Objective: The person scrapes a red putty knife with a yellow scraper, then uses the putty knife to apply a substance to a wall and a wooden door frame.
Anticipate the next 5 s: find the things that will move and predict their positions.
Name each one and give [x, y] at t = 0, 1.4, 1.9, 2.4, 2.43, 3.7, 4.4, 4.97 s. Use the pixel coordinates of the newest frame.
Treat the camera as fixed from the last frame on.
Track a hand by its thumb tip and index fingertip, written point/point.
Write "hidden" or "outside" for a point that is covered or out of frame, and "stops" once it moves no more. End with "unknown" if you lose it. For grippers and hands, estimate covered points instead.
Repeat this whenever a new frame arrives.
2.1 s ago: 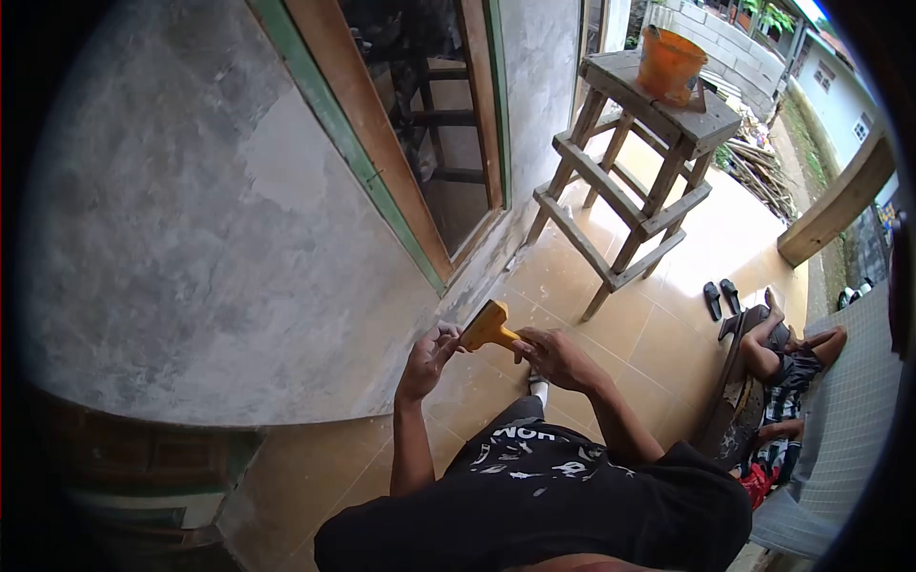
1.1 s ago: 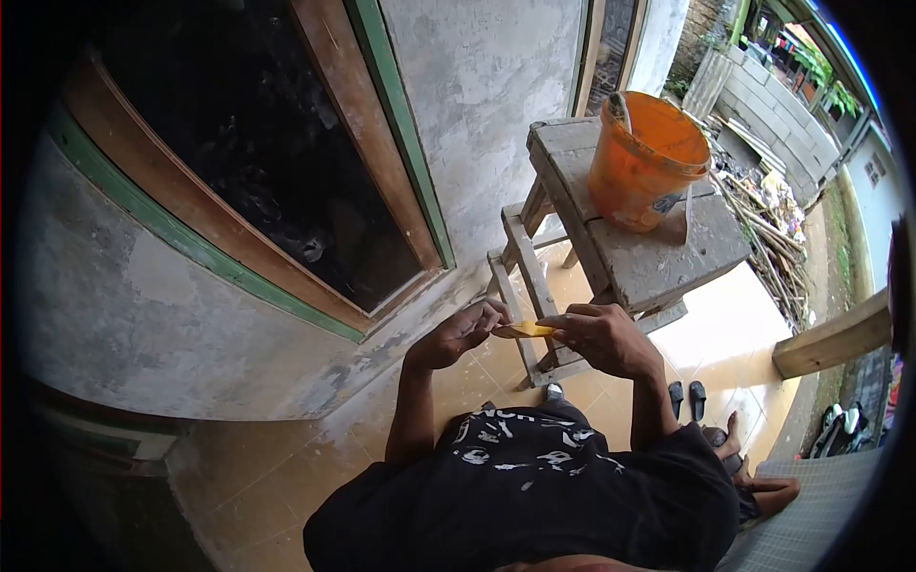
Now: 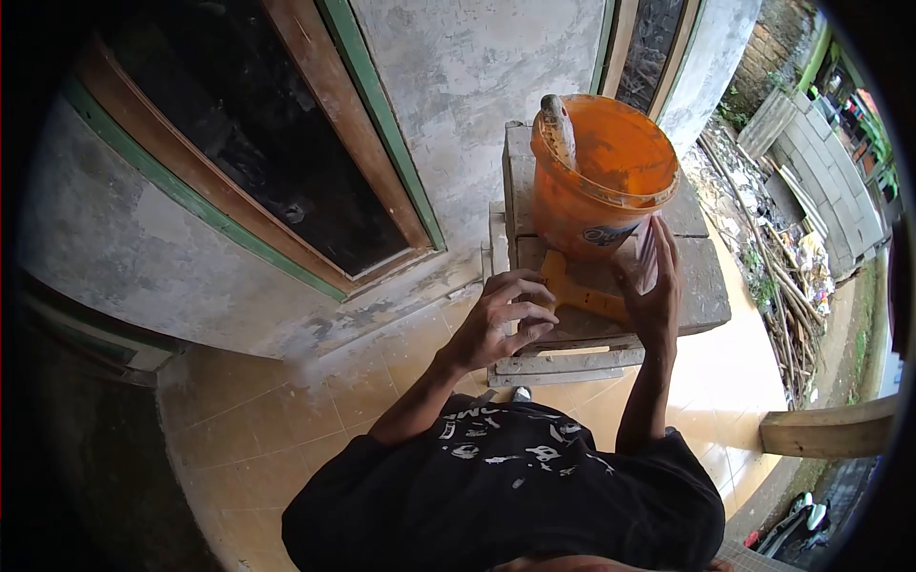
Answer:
wide red putty knife: [640, 259] [294, 476] [220, 491] [173, 469] [170, 467] [132, 342] [142, 267] [152, 221]
left hand: [547, 333]/[550, 322] [292, 489]/[287, 483] [220, 508]/[218, 503] [174, 481]/[176, 479] [171, 479]/[174, 477] [129, 348]/[132, 349] [138, 272]/[142, 274] [148, 228]/[152, 225]
right hand: [615, 270]/[655, 220] [284, 484]/[284, 470] [213, 489]/[210, 480] [170, 473]/[177, 470] [167, 470]/[175, 467] [127, 345]/[131, 346] [136, 268]/[139, 269] [147, 221]/[151, 221]

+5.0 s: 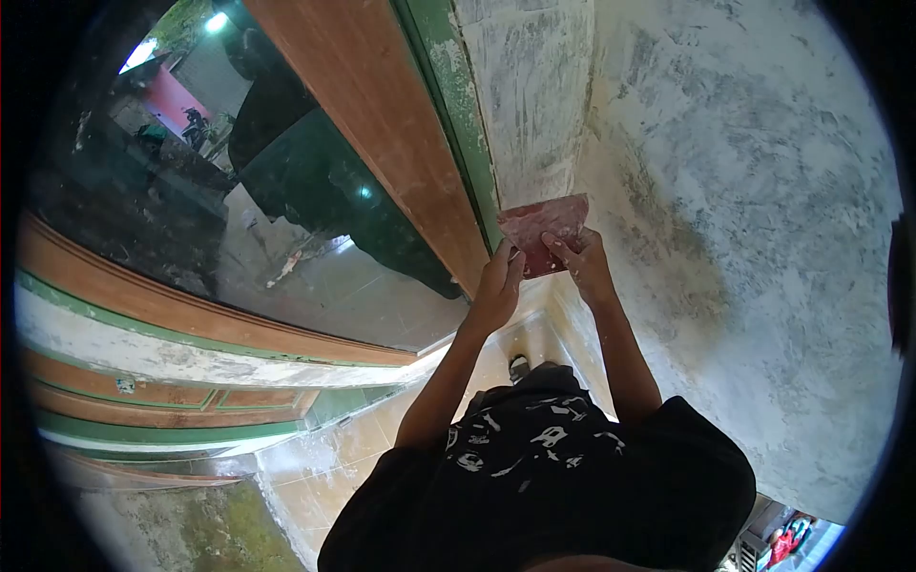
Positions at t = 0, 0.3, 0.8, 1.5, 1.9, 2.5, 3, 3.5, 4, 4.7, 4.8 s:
wide red putty knife: [542, 233] [535, 226] [534, 222] [532, 214] [535, 216] [542, 209] [539, 213] [536, 200] stops
left hand: [523, 256]/[523, 246] [515, 232]/[528, 230] [512, 225]/[527, 222] [511, 218]/[527, 217] [512, 218]/[530, 218] [508, 208]/[527, 216] [509, 212]/[532, 214] [517, 209]/[536, 212] [507, 209]/[528, 213] [513, 220]/[537, 225] [509, 217]/[534, 222]
right hand: [546, 234]/[543, 234] [535, 228]/[536, 227] [535, 226]/[535, 227] [534, 217]/[534, 221] [534, 222]/[535, 223] [543, 214]/[542, 215] [539, 215]/[541, 205] [538, 206]/[541, 215] [538, 197]/[535, 207] [542, 209]/[543, 222] [541, 204]/[542, 219]

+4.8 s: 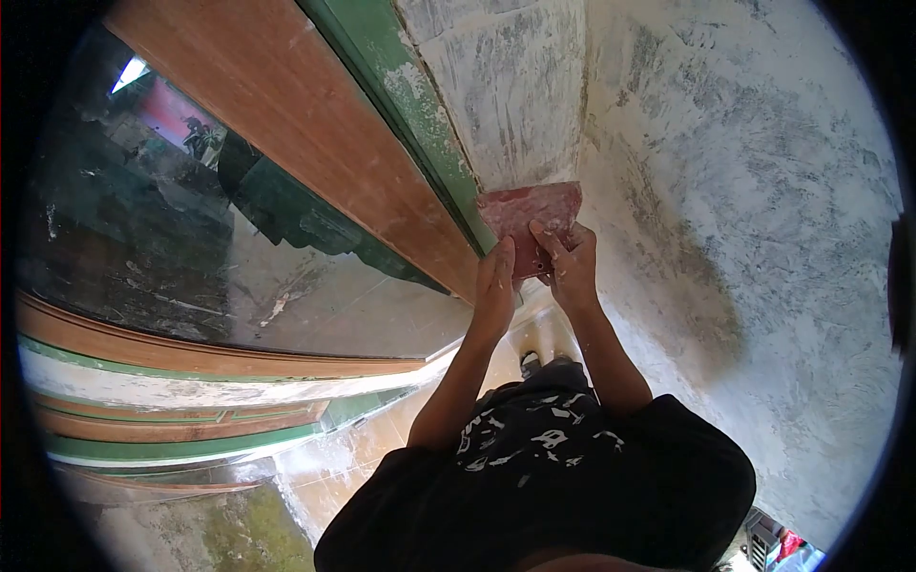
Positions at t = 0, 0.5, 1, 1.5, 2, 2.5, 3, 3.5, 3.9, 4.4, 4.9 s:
wide red putty knife: [530, 225] [528, 209] [534, 206] [517, 194] [521, 197] [516, 160] [517, 168] [495, 132] [505, 135] [498, 115] [511, 143]
left hand: [502, 240]/[529, 241] [497, 222]/[524, 227] [498, 222]/[527, 225] [486, 212]/[517, 211] [488, 215]/[521, 210] [494, 185]/[516, 182] [494, 190]/[515, 182] [460, 155]/[489, 142] [472, 149]/[491, 135] [456, 132]/[479, 126] [471, 151]/[495, 139]
right hand: [535, 225]/[537, 240] [535, 210]/[537, 222] [538, 206]/[541, 224] [525, 194]/[530, 214] [527, 203]/[530, 211] [523, 165]/[524, 174] [523, 161]/[524, 179] [507, 136]/[511, 153] [513, 134]/[521, 151] [511, 123]/[510, 131] [517, 150]/[513, 154]

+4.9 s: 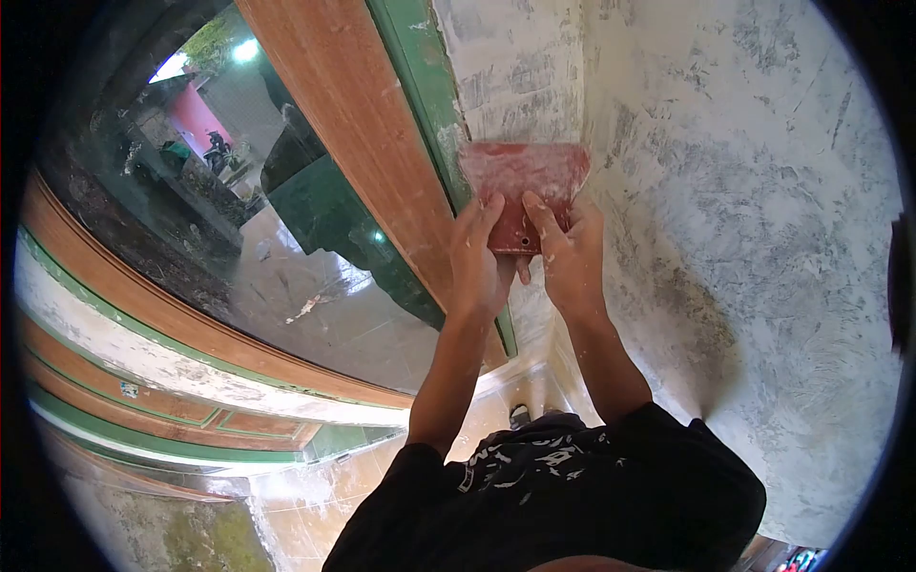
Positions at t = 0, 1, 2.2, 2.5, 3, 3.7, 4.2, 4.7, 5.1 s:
wide red putty knife: [522, 190] [514, 193] [535, 252] [534, 251] [531, 238] [532, 235] [531, 226] [531, 221] [533, 208]
left hand: [494, 193]/[511, 187] [479, 192]/[494, 180] [489, 282]/[486, 251] [509, 290]/[501, 256] [514, 282]/[497, 242] [515, 282]/[497, 237] [509, 270]/[493, 229] [509, 263]/[490, 225] [511, 252]/[491, 214]
right hand: [526, 196]/[523, 199] [518, 196]/[517, 201] [534, 263]/[533, 271] [532, 260]/[532, 269] [529, 252]/[528, 255] [530, 252]/[529, 249] [526, 243]/[524, 242] [526, 233]/[525, 242] [527, 222]/[526, 229]

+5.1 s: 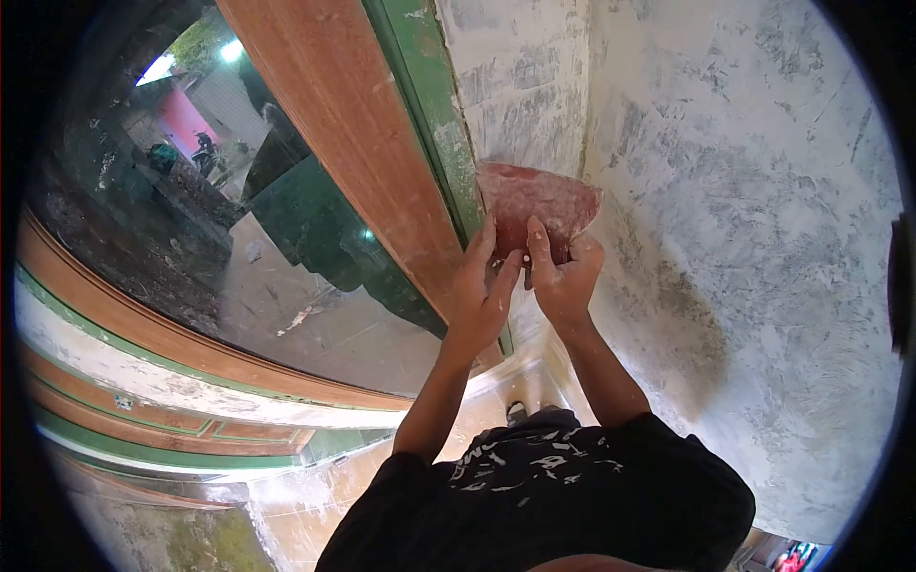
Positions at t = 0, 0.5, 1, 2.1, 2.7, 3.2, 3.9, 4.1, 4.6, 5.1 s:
wide red putty knife: [535, 210] [533, 204] [533, 197] [526, 170] [526, 167] [525, 160] [524, 126] [520, 126] [524, 110] [520, 53]
left hand: [512, 257]/[491, 217] [511, 252]/[487, 206] [509, 244]/[488, 198] [472, 210]/[491, 184] [470, 205]/[492, 182] [470, 200]/[489, 178] [457, 172]/[461, 139] [496, 199]/[456, 138] [487, 224]/[446, 148] [490, 223]/[443, 139]
right hand: [530, 225]/[529, 233] [530, 220]/[527, 224] [530, 211]/[525, 221] [534, 178]/[529, 193] [531, 177]/[530, 195] [533, 173]/[528, 187] [525, 140]/[517, 155] [521, 136]/[520, 152] [525, 122]/[526, 144] [515, 64]/[523, 96]

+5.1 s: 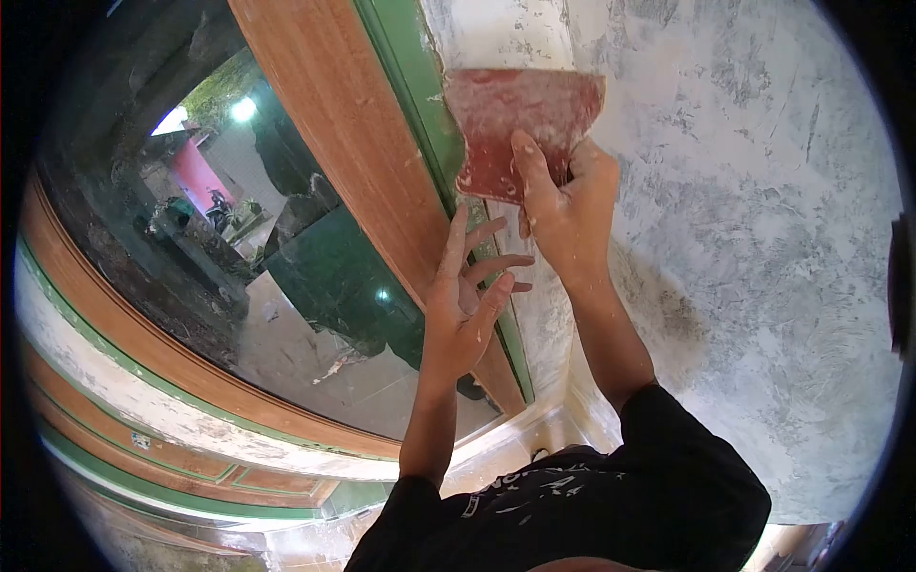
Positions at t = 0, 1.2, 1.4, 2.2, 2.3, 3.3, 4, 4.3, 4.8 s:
wide red putty knife: [521, 129] [502, 46] [491, 6] outside outside [451, 11] [360, 22] [357, 28] [354, 18]
left hand: [508, 273]/[464, 205] [513, 268]/[493, 214] [510, 266]/[491, 215] [502, 271]/[492, 238] [492, 274]/[484, 246] [383, 47]/outside [299, 73]/[329, 12] [323, 51]/outside [330, 26]/outside
right hand: [518, 140]/[526, 165] [500, 51]/[518, 78] [496, 21]/[515, 49] outside/[529, 21] outside/[526, 18] outside/[476, 9] [420, 21]/outside [411, 10]/outside outside

